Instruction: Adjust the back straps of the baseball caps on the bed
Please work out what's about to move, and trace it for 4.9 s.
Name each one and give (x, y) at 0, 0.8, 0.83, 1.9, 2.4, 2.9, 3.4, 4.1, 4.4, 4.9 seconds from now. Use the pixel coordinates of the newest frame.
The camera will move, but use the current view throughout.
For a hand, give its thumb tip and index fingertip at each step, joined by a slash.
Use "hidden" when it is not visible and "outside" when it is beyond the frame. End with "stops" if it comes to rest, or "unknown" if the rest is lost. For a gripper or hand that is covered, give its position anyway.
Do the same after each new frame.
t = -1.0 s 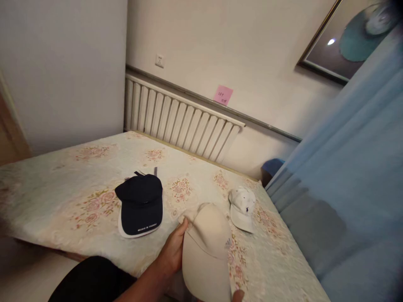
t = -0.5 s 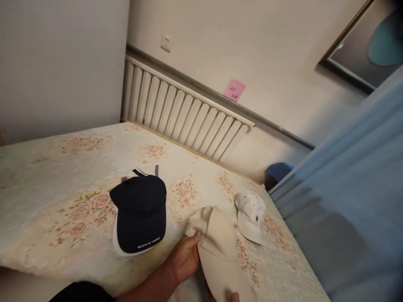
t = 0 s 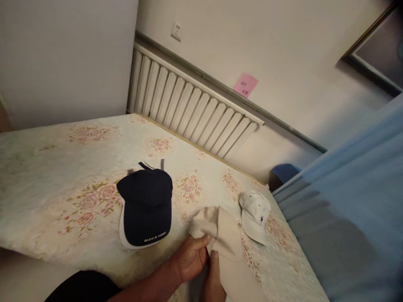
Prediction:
beige baseball cap: (224, 245) (221, 243) (221, 243) (216, 233) (217, 231) (220, 231) (220, 232) (217, 226) stops
left hand: (212, 237)/(221, 229) (199, 219)/(211, 218) (199, 220)/(211, 219) (196, 220)/(206, 211) (191, 212)/(202, 207) (196, 217)/(201, 210) (197, 220)/(202, 213) (198, 220)/(201, 210) (198, 221)/(201, 210) (200, 223)/(204, 211)
right hand: (218, 251)/(216, 240) (221, 254)/(219, 242) (221, 254)/(219, 242) (228, 250)/(225, 240) (236, 251)/(236, 237) (240, 251)/(240, 238) (239, 247)/(241, 234) (235, 238)/(232, 227) (235, 241)/(233, 229) (224, 245)/(220, 229)

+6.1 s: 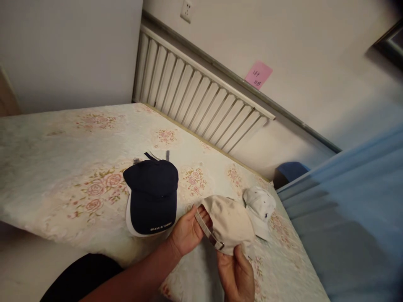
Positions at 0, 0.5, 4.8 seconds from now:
beige baseball cap: (228, 223) (227, 220) (219, 241)
left hand: (198, 204)/(207, 203) (196, 202)/(202, 197) (207, 220)/(212, 218)
right hand: (241, 238)/(240, 224) (244, 231)/(240, 215) unknown

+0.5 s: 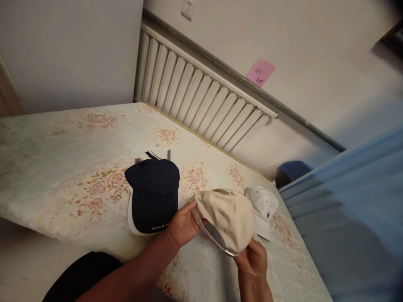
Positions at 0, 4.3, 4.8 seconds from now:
beige baseball cap: (228, 220) (221, 241) (221, 241)
left hand: (197, 202)/(203, 197) (208, 219)/(213, 217) (208, 215)/(217, 220)

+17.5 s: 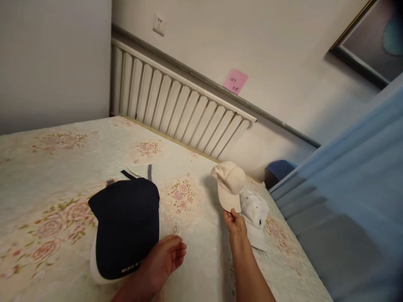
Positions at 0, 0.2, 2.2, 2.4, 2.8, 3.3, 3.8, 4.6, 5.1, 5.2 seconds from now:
beige baseball cap: (229, 184) (228, 187) hidden hidden (219, 212) stops
left hand: (184, 239)/(180, 241) (185, 240)/(180, 242) (186, 245)/(180, 245) (185, 246)/(181, 246) (183, 249)/(180, 248) (183, 256)/(181, 253) stops

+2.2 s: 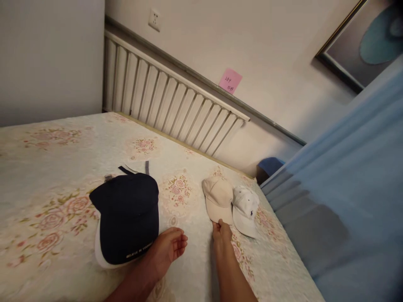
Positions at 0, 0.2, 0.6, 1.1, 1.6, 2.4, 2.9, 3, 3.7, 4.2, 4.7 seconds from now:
left hand: (185, 232)/(180, 233) (184, 233)/(180, 234) (183, 236)/(179, 236) (182, 242)/(181, 240) stops

